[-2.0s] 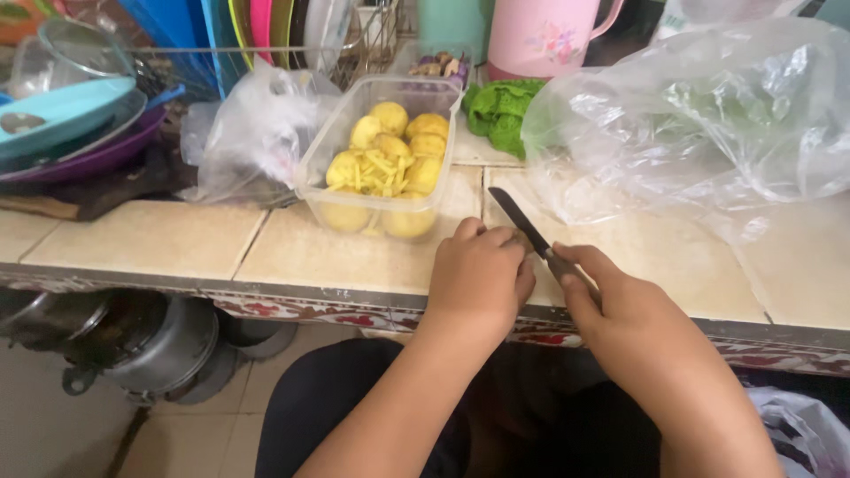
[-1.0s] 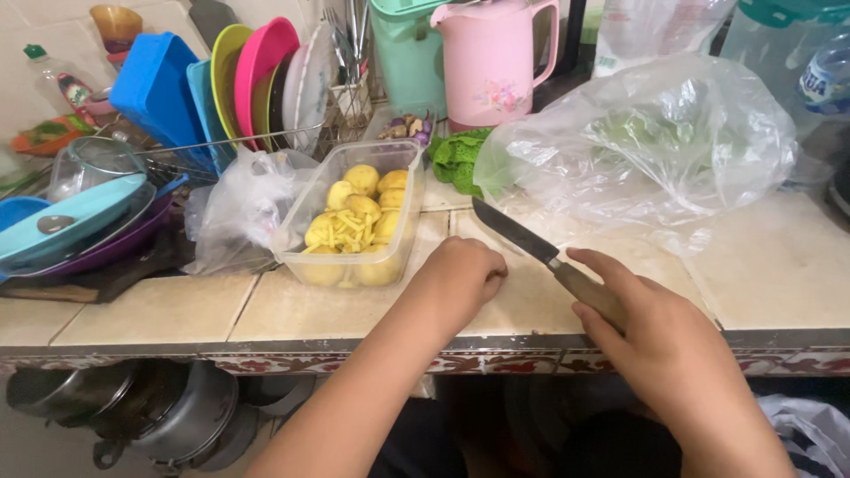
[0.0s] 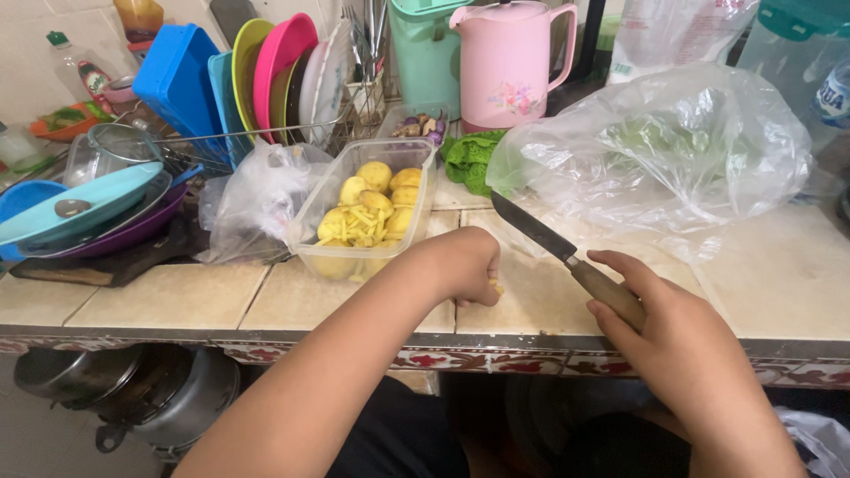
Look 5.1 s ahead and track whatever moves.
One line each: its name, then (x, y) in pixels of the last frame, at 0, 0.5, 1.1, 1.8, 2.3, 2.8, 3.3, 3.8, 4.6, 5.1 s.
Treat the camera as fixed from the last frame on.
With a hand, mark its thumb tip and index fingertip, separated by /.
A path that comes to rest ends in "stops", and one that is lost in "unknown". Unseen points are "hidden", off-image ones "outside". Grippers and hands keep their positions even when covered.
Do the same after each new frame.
knife with dark blade and wooden handle: (570, 259) (574, 256) (567, 258) (563, 261) (568, 261) (574, 264) (573, 266) (587, 234) (588, 308) (572, 322)
peeled yellow potato: (405, 197) (405, 197) (405, 197) (405, 197) (405, 197) (407, 188) (409, 179) (440, 174) (503, 273) (501, 273)
left hand: (486, 303)/(482, 282) (490, 288)/(481, 269) (380, 193)/(358, 184) (401, 210)/(399, 196) (382, 207)/(374, 193) (424, 205)/(409, 185) (410, 198)/(411, 170) (466, 206)/(457, 151) (529, 295)/(505, 248) (527, 294)/(502, 255)
right hand: (589, 307)/(598, 254) (601, 312)/(604, 255) (597, 312)/(597, 256) (589, 314)/(593, 263) (600, 320)/(601, 264) (599, 313)/(605, 260) (597, 317)/(601, 265) (614, 285)/(599, 265) (607, 368)/(605, 315) (589, 376)/(581, 329)

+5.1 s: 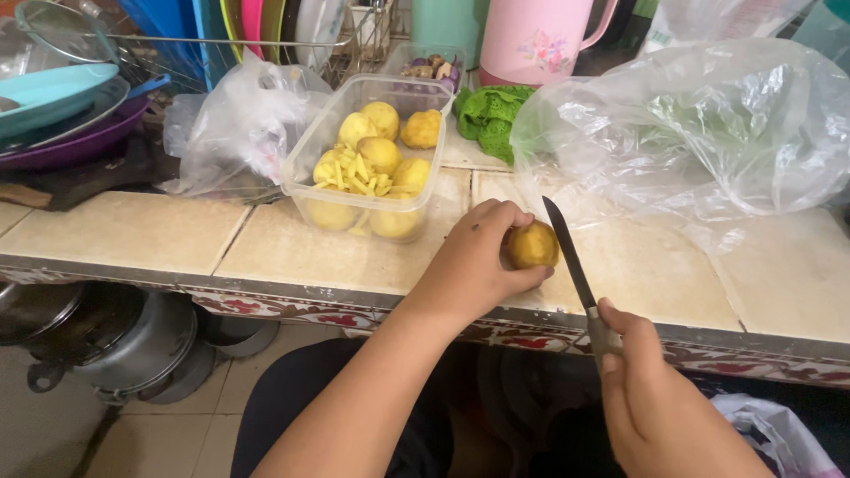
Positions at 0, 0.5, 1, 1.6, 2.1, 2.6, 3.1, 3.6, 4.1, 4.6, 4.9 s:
knife with dark blade and wooden handle: (591, 307) (570, 291) (595, 291) (592, 302) (581, 292) (569, 279) (589, 289) (576, 286) (562, 280) (585, 292) (583, 292)
right hand: (605, 365)/(599, 314) (577, 330)/(578, 316) (612, 356)/(600, 313) (612, 368)/(602, 329) (594, 340)/(592, 318) (585, 318)/(581, 299) (610, 344)/(608, 313) (593, 339)/(594, 319) (571, 313)/(573, 308) (595, 341)/(597, 315) (597, 343)/(603, 318)

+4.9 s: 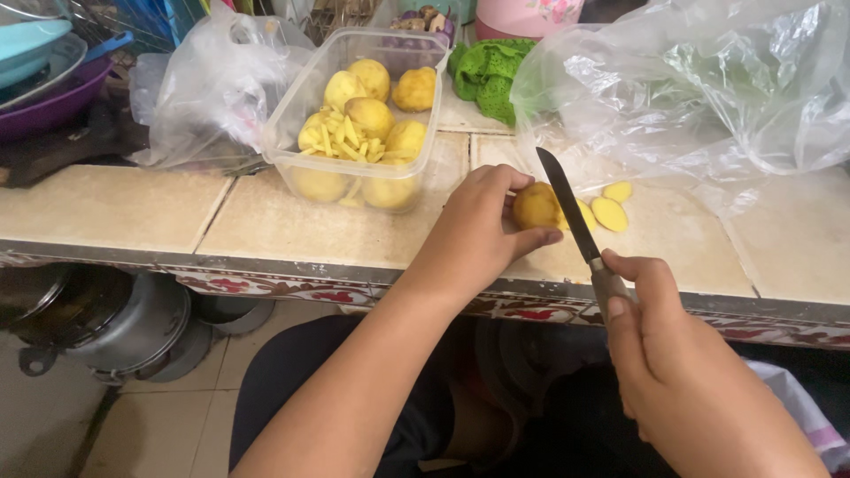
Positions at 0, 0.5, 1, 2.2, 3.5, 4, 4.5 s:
knife with dark blade and wooden handle: (594, 260) (579, 244) (582, 262) (593, 260) (581, 251) (568, 232) (560, 242)
left hand: (559, 237)/(526, 189) (557, 237)/(526, 191) (551, 229)/(525, 189) (555, 230)/(526, 185) (542, 213)/(525, 179) (547, 220)/(527, 174) (545, 222)/(524, 176)
right hand: (609, 314)/(615, 288) (589, 284)/(590, 255) (592, 297)/(589, 276) (603, 315)/(608, 284) (596, 286)/(597, 265) (581, 254)/(589, 261) (573, 263)/(581, 266)

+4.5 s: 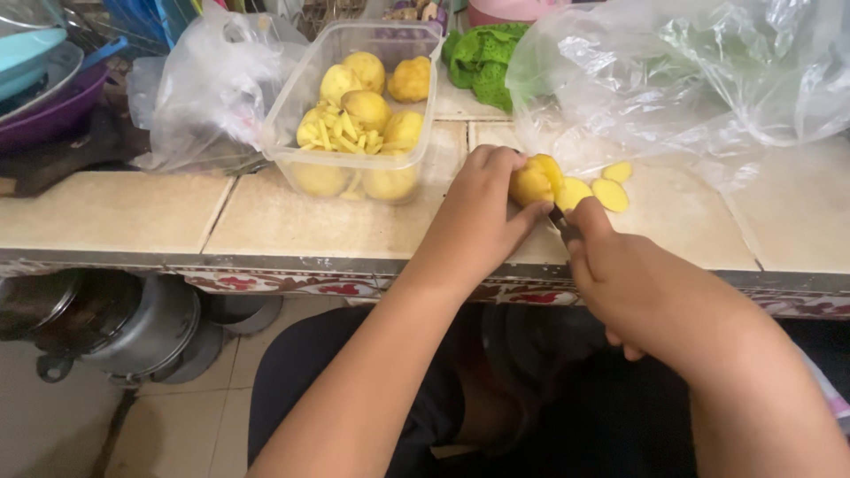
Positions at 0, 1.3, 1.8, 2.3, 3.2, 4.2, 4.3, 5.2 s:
knife with dark blade and wooden handle: (560, 223) (592, 232) (586, 234) (581, 232) (562, 230) (570, 230) (580, 230) (579, 232)
left hand: (546, 205)/(522, 159) (555, 206)/(533, 163) (554, 205)/(527, 176) (550, 208)/(530, 174) (539, 205)/(522, 163) (539, 201)/(507, 147) (537, 204)/(507, 143) (539, 211)/(518, 156)
right hand: (575, 244)/(583, 247) (588, 263)/(600, 281) (581, 267)/(605, 286) (572, 257)/(590, 282) (558, 246)/(587, 272) (569, 250)/(593, 287) (579, 250)/(599, 287) (575, 255)/(588, 289)

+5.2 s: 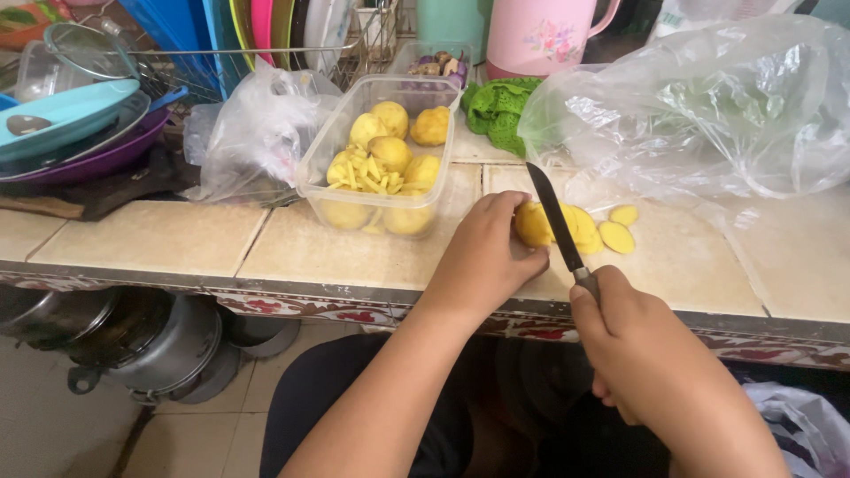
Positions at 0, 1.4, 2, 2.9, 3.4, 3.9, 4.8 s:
knife with dark blade and wooden handle: (579, 270) (617, 242) (582, 268) (573, 270) (577, 261) (583, 251) (577, 261)
peeled yellow potato: (533, 223) (549, 228) (540, 226) (530, 219) stops
left hand: (543, 250)/(525, 199) (553, 250)/(538, 231) (546, 228)/(523, 237) (544, 236)/(527, 205) (544, 236)/(521, 203) (549, 236)/(526, 203) (545, 245)/(523, 207)
right hand: (576, 291)/(589, 323) (610, 267)/(619, 297) (576, 288)/(589, 317) (570, 295)/(585, 318) (576, 282)/(591, 317) (586, 270)/(605, 316) (571, 278)/(595, 317)

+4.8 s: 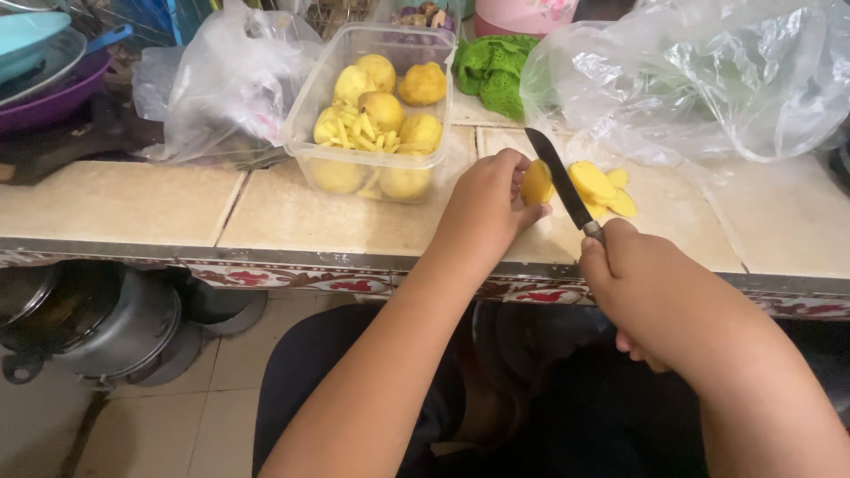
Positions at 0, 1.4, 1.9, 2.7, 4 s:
knife with dark blade and wooden handle: (588, 226) (573, 231) (571, 236) (599, 245) (589, 254)
peeled yellow potato: (535, 185) (538, 167) (515, 166) (520, 200) (536, 200)
left hand: (547, 210)/(525, 170) (541, 178)/(537, 145) (532, 170)/(520, 145) (520, 210)/(525, 176) (544, 219)/(523, 179)
right hand: (583, 243)/(604, 283) (564, 251)/(590, 279) (563, 248)/(590, 287) (586, 261)/(599, 298) (572, 268)/(587, 301)

